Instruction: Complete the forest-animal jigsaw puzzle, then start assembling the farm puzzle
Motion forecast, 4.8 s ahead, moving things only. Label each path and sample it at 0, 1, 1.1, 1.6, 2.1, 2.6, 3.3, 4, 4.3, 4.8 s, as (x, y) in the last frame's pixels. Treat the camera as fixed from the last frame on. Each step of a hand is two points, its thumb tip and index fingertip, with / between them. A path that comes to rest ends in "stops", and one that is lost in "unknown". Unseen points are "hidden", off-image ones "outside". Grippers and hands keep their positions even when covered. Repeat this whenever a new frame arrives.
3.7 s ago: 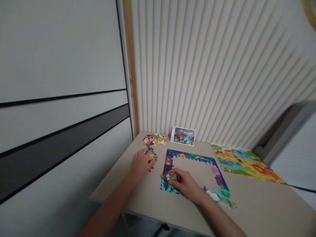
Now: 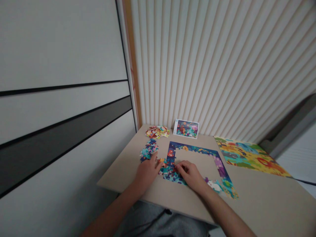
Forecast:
brown puzzle piece: hidden (149, 164) (149, 164) (157, 161) (173, 163) (174, 161) (175, 162) (169, 163) (157, 161) (157, 160)
left hand: (161, 162)/(159, 155) (151, 171)/(150, 162) (151, 172)/(150, 163) (160, 167)/(161, 158) (172, 171)/(173, 154) (161, 175)/(165, 162) (157, 154)/(158, 151) unknown
right hand: (177, 165)/(176, 171) (177, 166)/(176, 171) (177, 166)/(176, 171) (177, 166)/(175, 171) (178, 167)/(175, 157) (177, 166)/(177, 154) (178, 166)/(177, 154) (172, 167)/(170, 156) (161, 159)/(156, 153) (150, 150)/(151, 146)

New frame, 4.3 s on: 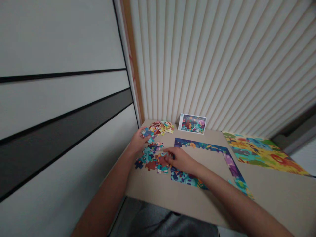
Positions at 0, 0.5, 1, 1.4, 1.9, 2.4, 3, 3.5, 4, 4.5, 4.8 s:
navy and orange puzzle piece: (178, 168) (178, 168) (178, 168) (178, 168) (178, 168) (178, 168) (178, 168) (178, 168) (179, 165) (181, 155) (180, 154)
blue and purple puzzle piece: (147, 133) (145, 132) (155, 137) (160, 143) hidden hidden hidden hidden hidden (172, 152) (170, 149)
dark blue puzzle piece: hidden (155, 144) (189, 140) (196, 143) (186, 146) stops
left hand: (152, 137)/(148, 128) (146, 133)/(143, 124) (154, 139)/(157, 131) (158, 143)/(161, 136) (174, 148)/(178, 146) (177, 151)/(183, 149) (175, 151)/(183, 149) (169, 141)/(174, 139) (172, 163)/(173, 156) (175, 157)/(177, 154) (173, 151)/(175, 150)
right hand: (167, 159)/(162, 151) (154, 148)/(155, 143) (187, 143)/(187, 136) (199, 144)/(198, 146) (190, 148)/(185, 147) (188, 148)/(187, 146) (190, 150)/(187, 148) (192, 154)/(187, 153) (180, 172)/(181, 164) (184, 157)/(183, 153) (183, 159)/(180, 152)

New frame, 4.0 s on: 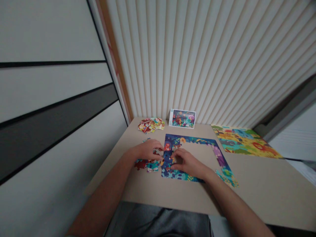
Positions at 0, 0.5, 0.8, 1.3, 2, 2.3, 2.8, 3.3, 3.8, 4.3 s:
navy and orange puzzle piece: (170, 161) (172, 151) (171, 150) (177, 148) (169, 150) (160, 145) (156, 142) (158, 142) stops
blue and purple puzzle piece: hidden (162, 149) (160, 146) (157, 142) (155, 141) (155, 141) hidden hidden hidden hidden
left hand: (163, 160)/(164, 152) (165, 153)/(167, 150) (163, 148)/(166, 147) (159, 143)/(161, 140) (149, 144)/(148, 138) (150, 146)/(149, 138) (146, 144)/(147, 138) (148, 147)/(146, 140) (147, 143)/(144, 136) (148, 143)/(146, 137)
right hand: (171, 168)/(171, 160) (174, 153)/(173, 149) (173, 155)/(171, 148) (178, 147)/(176, 146) (173, 152)/(170, 149) (161, 148)/(159, 146) (155, 153)/(152, 146) (153, 155)/(148, 148) (149, 171)/(145, 160) (157, 173)/(156, 158)

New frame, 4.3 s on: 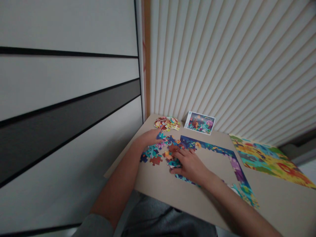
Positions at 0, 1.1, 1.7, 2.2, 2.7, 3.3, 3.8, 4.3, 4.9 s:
red-brown puzzle piece: (156, 160) (156, 160) (156, 160) (160, 162) (181, 149) (186, 147) (187, 147) (185, 147) (188, 145)
turquoise and blue puzzle piece: (161, 136) (158, 127) (160, 129) (160, 125) (162, 125) (166, 130) (167, 133) (168, 133) (169, 134)
left hand: (163, 142)/(161, 135) (161, 126)/(158, 124) (163, 127)/(160, 125) (162, 121)/(160, 122) (164, 123)/(163, 122) (168, 128)/(168, 125) (170, 131)/(171, 130) (170, 133)/(172, 129) (170, 136)/(172, 131)
right hand: (172, 173)/(171, 157) (161, 162)/(163, 155) (162, 167)/(162, 165) (162, 167)/(158, 157) (185, 153)/(181, 143) (191, 151)/(188, 144) (189, 152)/(188, 142) (191, 150)/(189, 143) (193, 148)/(192, 144)

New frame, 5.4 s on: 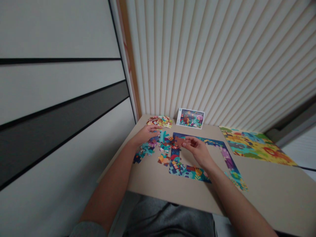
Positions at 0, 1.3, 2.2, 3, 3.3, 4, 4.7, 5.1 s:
red-brown puzzle piece: (180, 142) (163, 170) (158, 175) stops
turquoise and blue puzzle piece: (161, 135) (158, 130) (159, 131) (159, 130) (159, 131) (160, 130) (159, 129) (157, 127)
multicolored patterned puzzle piece: hidden hidden (176, 162) (181, 155) (189, 147) (185, 149) (186, 148) (184, 146)
left hand: (161, 134)/(163, 130) (158, 129)/(157, 127) (159, 129)/(157, 128) (158, 129)/(157, 127) (158, 129)/(157, 127) (159, 129)/(157, 128) (158, 128)/(156, 127) (156, 126)/(154, 125)
right hand: (183, 144)/(184, 139) (168, 168)/(165, 165) (179, 167)/(173, 160) (182, 155)/(184, 154) (191, 148)/(194, 148) (187, 149)/(187, 150) (186, 150)/(188, 150) (185, 144)/(188, 146)

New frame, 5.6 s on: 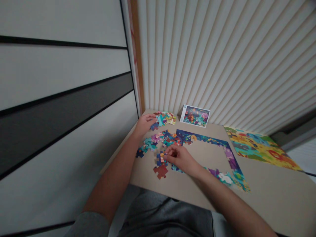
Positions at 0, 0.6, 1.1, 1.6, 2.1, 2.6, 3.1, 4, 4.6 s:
navy and orange puzzle piece: (174, 136) (174, 135) (189, 138) (192, 143) (192, 144) (189, 148) (188, 146) hidden hidden
multicolored patterned puzzle piece: (162, 158) (153, 153) (153, 153) (153, 153) (153, 153) (153, 153) hidden hidden hidden
left hand: (159, 119)/(157, 118) (161, 123)/(161, 122) (160, 130)/(162, 129) (161, 131)/(163, 131) (158, 125)/(158, 125) (163, 133)/(163, 133) (176, 142)/(179, 141) (158, 143)/(163, 139) (155, 147)/(154, 137)
right hand: (163, 157)/(164, 156) (176, 140)/(174, 132) (196, 138)/(196, 129) (196, 142)/(197, 141) (195, 143)/(197, 144) (191, 146)/(192, 145) (191, 147)/(192, 146) (180, 155)/(181, 152) (170, 147)/(172, 143)

